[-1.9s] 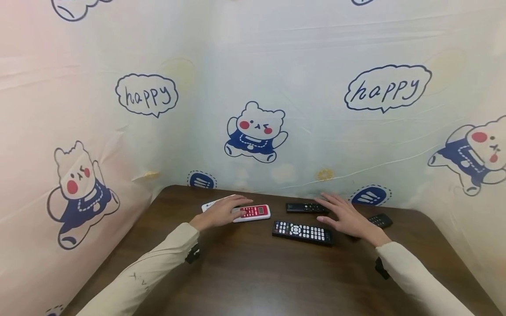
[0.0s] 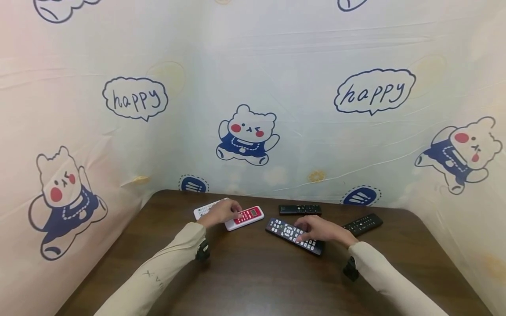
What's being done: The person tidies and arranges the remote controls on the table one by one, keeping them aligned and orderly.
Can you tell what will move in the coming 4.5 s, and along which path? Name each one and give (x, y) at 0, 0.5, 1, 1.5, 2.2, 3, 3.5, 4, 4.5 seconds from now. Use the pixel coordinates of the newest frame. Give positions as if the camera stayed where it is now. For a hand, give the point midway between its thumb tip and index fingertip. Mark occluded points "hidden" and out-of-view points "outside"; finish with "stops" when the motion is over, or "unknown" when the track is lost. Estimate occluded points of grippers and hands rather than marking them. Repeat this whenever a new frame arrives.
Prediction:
black remote with white buttons: (294, 236) (294, 240) (288, 240) (282, 250) stops
right hand: (288, 235) (288, 236) (287, 236) (280, 246) (282, 249) (295, 230) (311, 214) (329, 212) (343, 222)

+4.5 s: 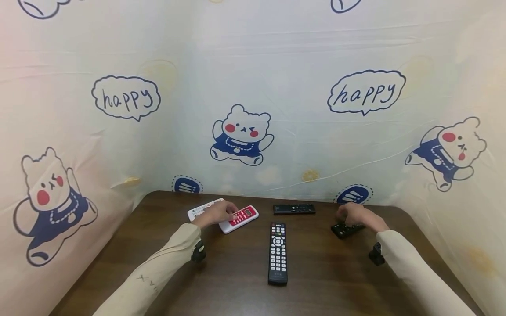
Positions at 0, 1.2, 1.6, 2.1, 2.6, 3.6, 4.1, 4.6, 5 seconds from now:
long black remote with dark buttons: (350, 226) (354, 231) (345, 234) (324, 235) (306, 249) (300, 254) stops
right hand: (337, 221) (334, 221) (328, 219) (316, 216) (301, 229) (297, 237) stops

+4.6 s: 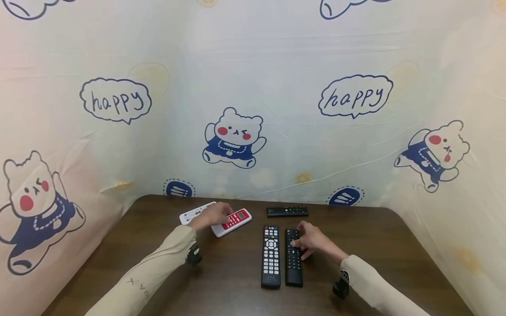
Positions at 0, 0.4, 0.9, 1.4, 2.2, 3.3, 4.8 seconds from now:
slim black remote: (287, 212) (287, 212) (287, 212) (287, 212) (286, 212) (270, 210) (248, 249)
left hand: (223, 218) (226, 215) (235, 211) (253, 208) (268, 216) (258, 212) (240, 243)

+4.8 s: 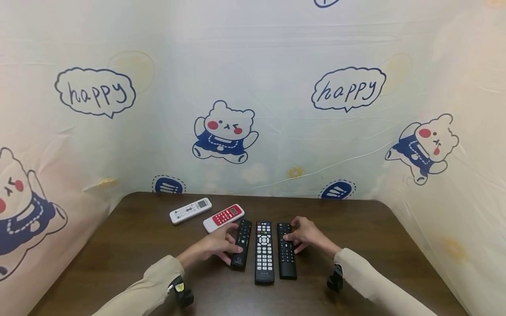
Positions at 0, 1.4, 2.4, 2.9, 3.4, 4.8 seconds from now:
left hand: (232, 239) (232, 242) (223, 219) (220, 214) (220, 213) (216, 213)

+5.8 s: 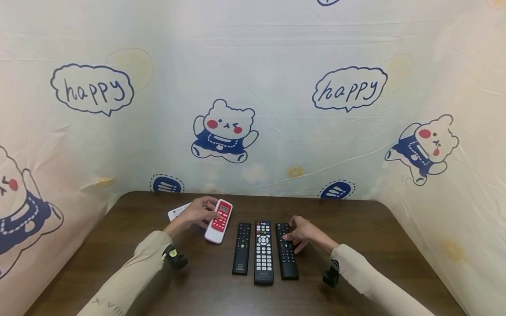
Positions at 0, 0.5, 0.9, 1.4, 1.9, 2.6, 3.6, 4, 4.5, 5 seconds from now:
red and white remote: (219, 221) (219, 225) (218, 230) (220, 238) (220, 243) stops
left hand: (211, 209) (209, 212) (209, 217) (211, 224) (209, 231) (208, 232) (207, 232) (205, 225) (202, 207) (198, 203)

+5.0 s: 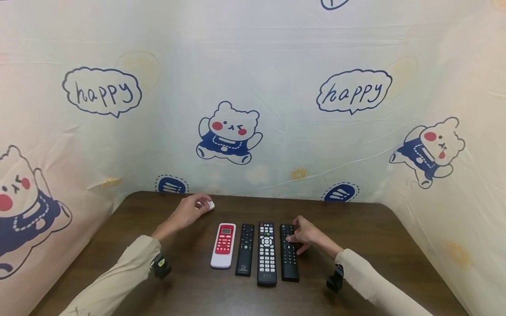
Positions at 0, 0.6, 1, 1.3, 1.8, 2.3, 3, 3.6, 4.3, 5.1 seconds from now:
white remote with screen: (198, 207) (198, 207) (198, 207) (198, 207) (196, 210) (196, 213) (196, 216) stops
left hand: (202, 204) (194, 202) (191, 201) (188, 203) (186, 206) (187, 209) (186, 211) (183, 212) (183, 212) (187, 209)

